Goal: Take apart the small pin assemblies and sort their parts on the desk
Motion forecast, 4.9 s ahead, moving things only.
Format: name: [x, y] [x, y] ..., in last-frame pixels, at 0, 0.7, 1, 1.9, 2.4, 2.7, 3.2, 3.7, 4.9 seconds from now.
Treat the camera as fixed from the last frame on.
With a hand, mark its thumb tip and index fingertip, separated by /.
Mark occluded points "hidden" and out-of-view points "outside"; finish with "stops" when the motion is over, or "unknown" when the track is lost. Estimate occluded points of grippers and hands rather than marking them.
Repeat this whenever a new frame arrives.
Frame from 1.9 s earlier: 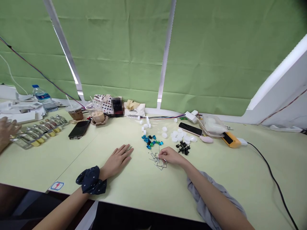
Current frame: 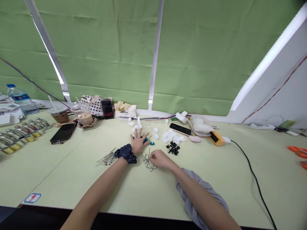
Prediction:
small teal plastic piece: [152, 143] [152, 143] [152, 143] [155, 148] [155, 148] [155, 148] [155, 149] [154, 148] [149, 147]
thin metal pin: hidden hidden hidden hidden hidden [112, 154] [109, 150] [107, 147] [145, 144]
left hand: [150, 142]/[149, 133] [117, 149]/[118, 145] [117, 151]/[116, 149] [116, 147]/[116, 147] [115, 156]/[114, 155] [113, 155]/[113, 155] [111, 149]/[110, 152] [113, 141]/[113, 145] [145, 141]/[148, 143]
right hand: [152, 159]/[152, 163] [153, 154]/[153, 157] [154, 156]/[156, 157] [154, 149]/[152, 146] [154, 150]/[153, 148] [154, 150]/[153, 148] [154, 150]/[153, 149] [154, 149]/[153, 148] [149, 150]/[149, 146]

